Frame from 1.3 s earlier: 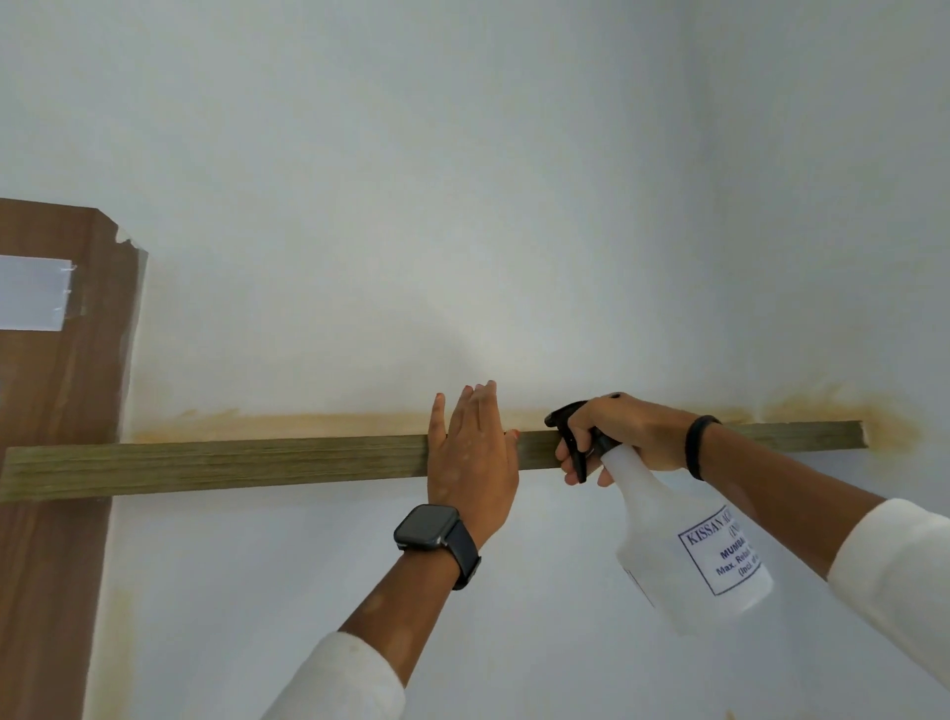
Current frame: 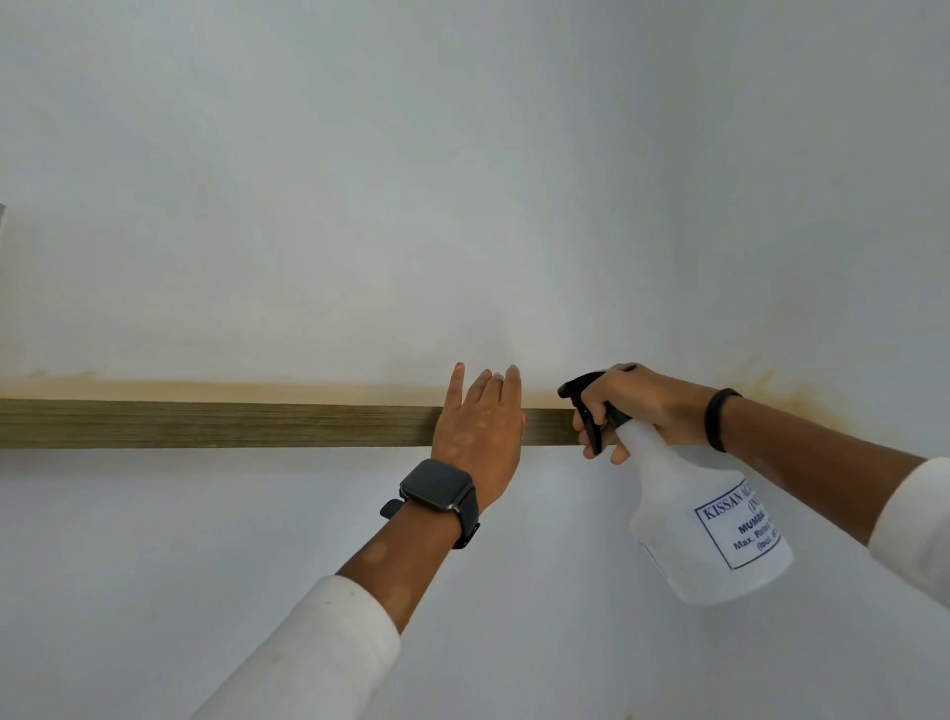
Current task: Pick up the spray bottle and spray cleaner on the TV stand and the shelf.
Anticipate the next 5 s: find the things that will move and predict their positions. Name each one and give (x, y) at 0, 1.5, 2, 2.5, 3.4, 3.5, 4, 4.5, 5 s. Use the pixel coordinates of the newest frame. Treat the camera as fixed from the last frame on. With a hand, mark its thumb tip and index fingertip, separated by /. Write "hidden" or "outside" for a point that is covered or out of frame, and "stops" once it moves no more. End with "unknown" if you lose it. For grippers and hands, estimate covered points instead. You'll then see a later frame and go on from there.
white spray bottle with black trigger: (698, 512) (885, 491) (926, 525) (836, 620) hidden hidden hidden hidden hidden
left hand: (520, 402)/(510, 353) (651, 417)/(624, 369) (644, 425)/(609, 388) (612, 480)/(624, 421) unknown
right hand: (598, 421)/(582, 432) (791, 407)/(779, 413) (825, 429)/(819, 429) (764, 482)/(738, 480) unknown

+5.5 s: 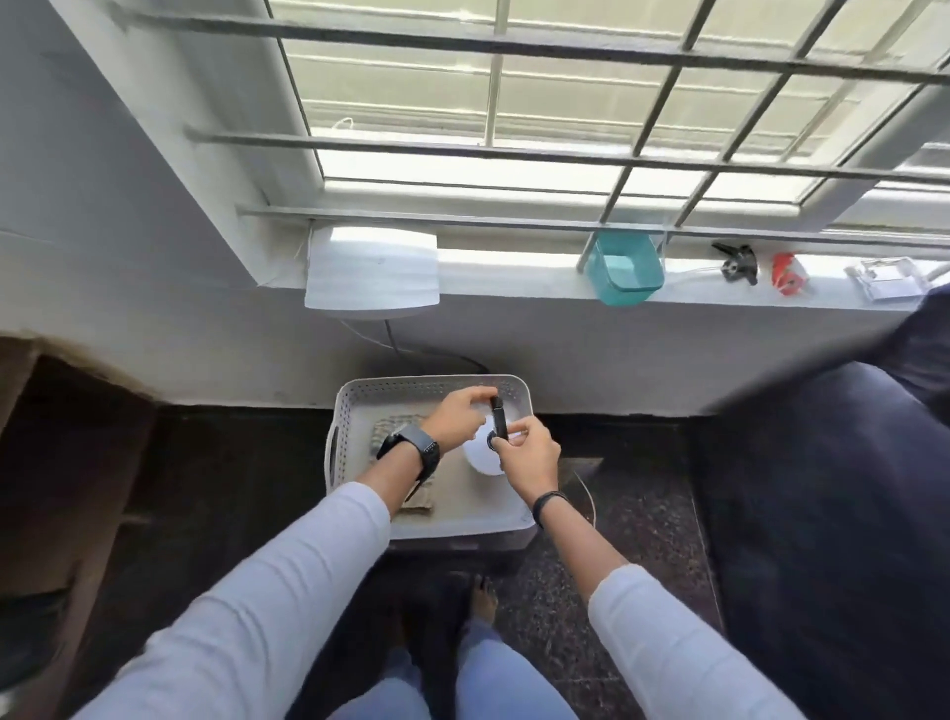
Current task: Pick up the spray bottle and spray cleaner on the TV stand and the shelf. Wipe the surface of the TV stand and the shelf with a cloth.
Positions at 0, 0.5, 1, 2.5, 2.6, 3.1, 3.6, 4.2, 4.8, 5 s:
beige checked cloth: (398, 445) (398, 445) (408, 455) (368, 453) (352, 458) outside outside hidden hidden hidden
left hand: (475, 420)/(496, 394) (482, 419)/(493, 388) (408, 465)/(418, 459) (312, 436)/(358, 446) (290, 455)/(335, 456) outside unknown
right hand: (493, 441)/(502, 438) (507, 430)/(515, 431) (439, 455)/(434, 453) (342, 487)/(323, 478) (318, 518)/(300, 503) outside unknown

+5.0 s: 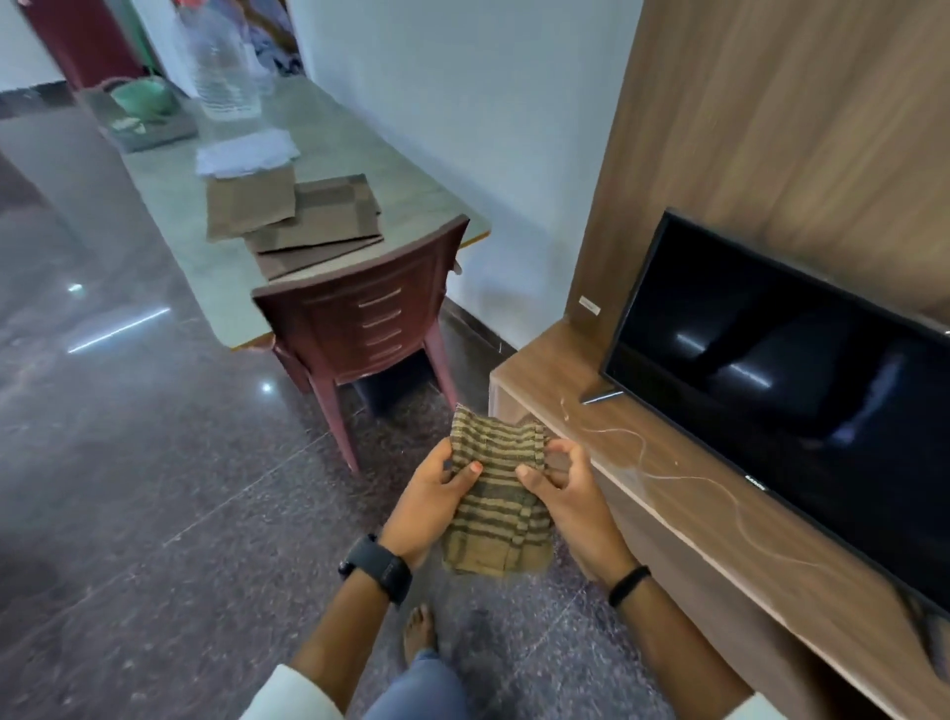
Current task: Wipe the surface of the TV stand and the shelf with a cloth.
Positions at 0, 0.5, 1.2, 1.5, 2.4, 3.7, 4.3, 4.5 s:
beige checked cloth: (499, 496) (532, 373) (564, 366) (564, 382) (556, 398) (516, 371) (540, 400) (532, 386)
left hand: (481, 460)/(488, 438) (519, 370)/(528, 333) (546, 373)/(553, 358) (540, 388)/(546, 381) (495, 370)/(492, 365) (467, 361)/(473, 368) (495, 372)/(496, 370) (495, 372)/(499, 371)
right hand: (517, 467)/(537, 445) (545, 360)/(542, 345) (561, 374)/(569, 355) (560, 392)/(579, 376) (534, 398)/(554, 395) (483, 372)/(480, 359) (540, 433)/(531, 398) (521, 403)/(523, 386)

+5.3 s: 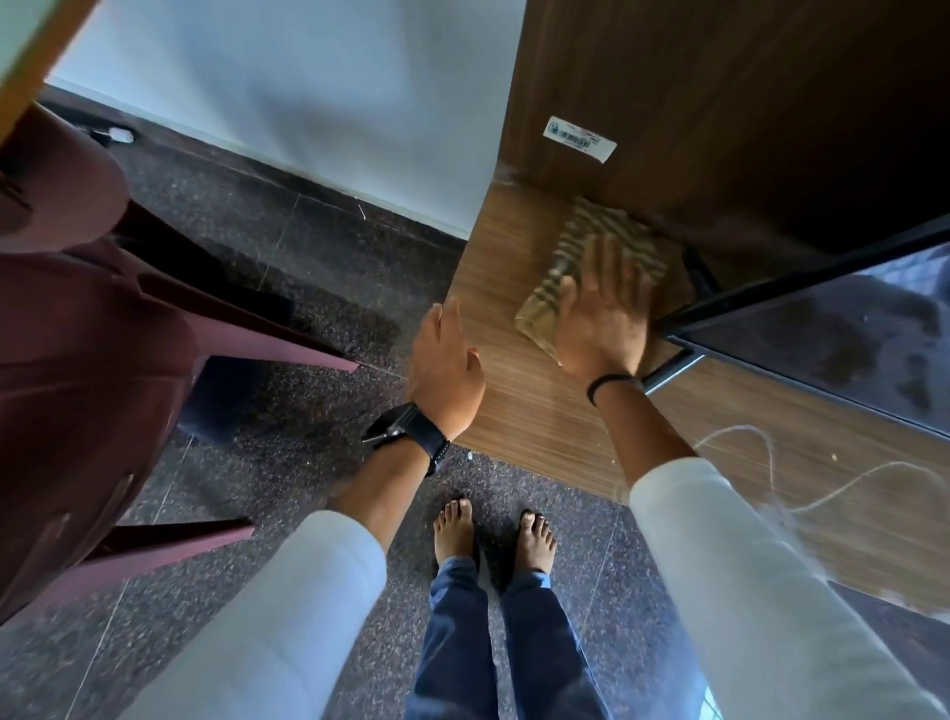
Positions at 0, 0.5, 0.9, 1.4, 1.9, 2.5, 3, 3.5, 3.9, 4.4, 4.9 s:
beige checked cloth: (585, 275) (528, 236) (531, 243) (635, 285) (632, 302) (584, 369) (749, 474) (711, 456) (886, 524) (787, 463) (931, 492)
left hand: (467, 351)/(451, 297) (469, 369)/(446, 301) (467, 372)/(444, 303) (466, 371)/(443, 301) (466, 372)/(449, 307) (447, 382)/(462, 313) (513, 440)/(537, 383) (584, 463)/(601, 405) (691, 491)/(704, 436) (664, 489)/(685, 417) (675, 479)/(670, 411)
right hand: (574, 281)/(600, 244) (483, 247)/(496, 199) (510, 249)/(524, 202) (616, 285)/(679, 281) (598, 281)/(669, 286) (528, 389)/(577, 352) (722, 509)/(747, 465) (658, 490)/(668, 438) (855, 548)/(885, 503) (730, 484)/(754, 432) (891, 488)/(939, 462)

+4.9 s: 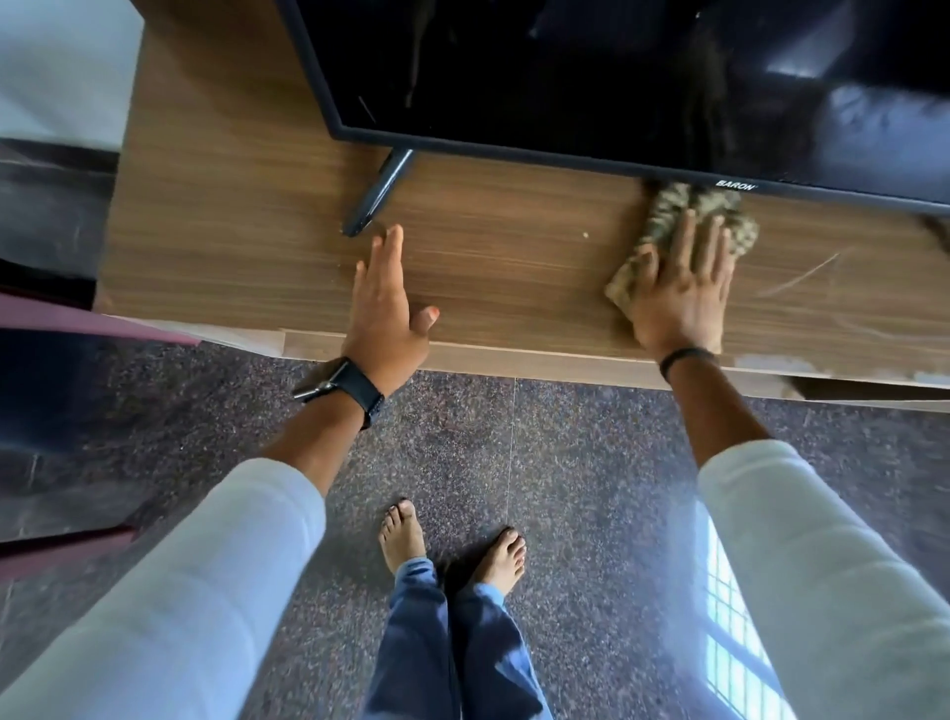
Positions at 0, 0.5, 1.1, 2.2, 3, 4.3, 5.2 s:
beige checked cloth: (683, 245) (470, 207) (544, 185) (450, 273) (358, 266) (878, 320) (935, 290)
left hand: (429, 301)/(387, 222) (428, 300)/(388, 222) (419, 304)/(397, 224) (403, 318)/(382, 241) (337, 347)/(299, 275) (724, 364)/(732, 278) (742, 369)/(764, 256)
right hand: (645, 252)/(687, 215) (434, 175)/(442, 146) (527, 157)/(541, 160) (423, 346)/(431, 276) (359, 346)/(335, 275) (843, 379)/(871, 317) (905, 315)/(935, 280)

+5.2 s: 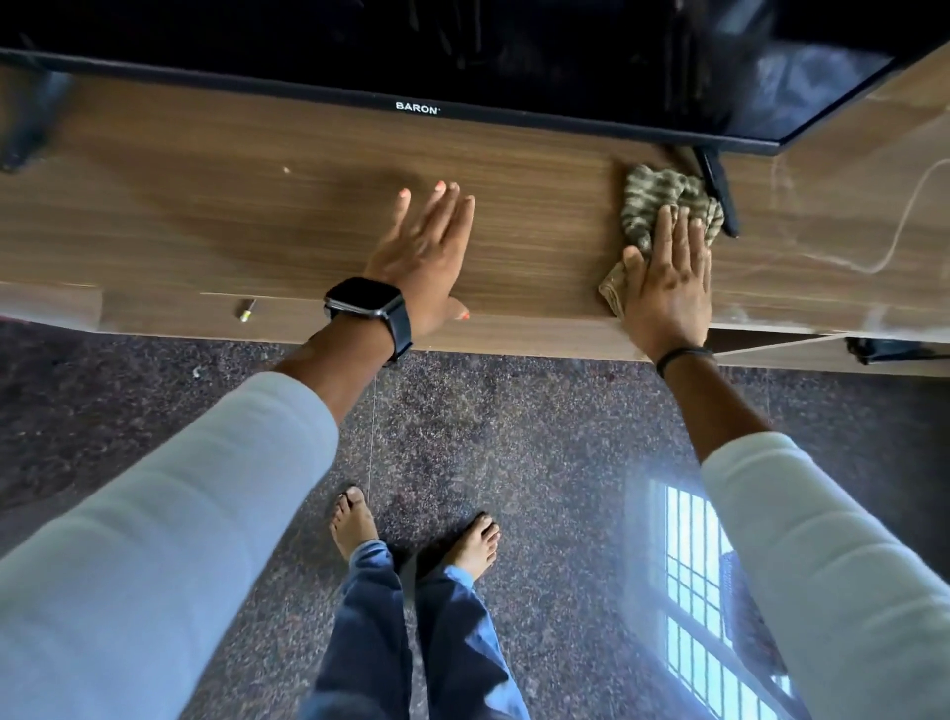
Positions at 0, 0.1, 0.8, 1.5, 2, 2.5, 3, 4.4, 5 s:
beige checked cloth: (665, 223) (647, 216) (441, 145) (615, 170) (641, 237) (568, 242) (549, 252) (927, 290) (795, 203)
left hand: (469, 310)/(464, 186) (469, 311)/(455, 181) (466, 314)/(444, 158) (466, 315)/(437, 167) (466, 314)/(434, 169) (468, 317)/(437, 173) (517, 316)/(507, 190) (773, 332)/(815, 206) (775, 335)/(779, 192)
right hand: (636, 249)/(672, 214) (601, 237)/(638, 197) (414, 128)/(427, 132) (601, 143)/(632, 150) (616, 282)/(631, 230) (530, 289)/(554, 230) (544, 321)/(554, 249) (903, 344)/(926, 291) (772, 245)/(769, 195)

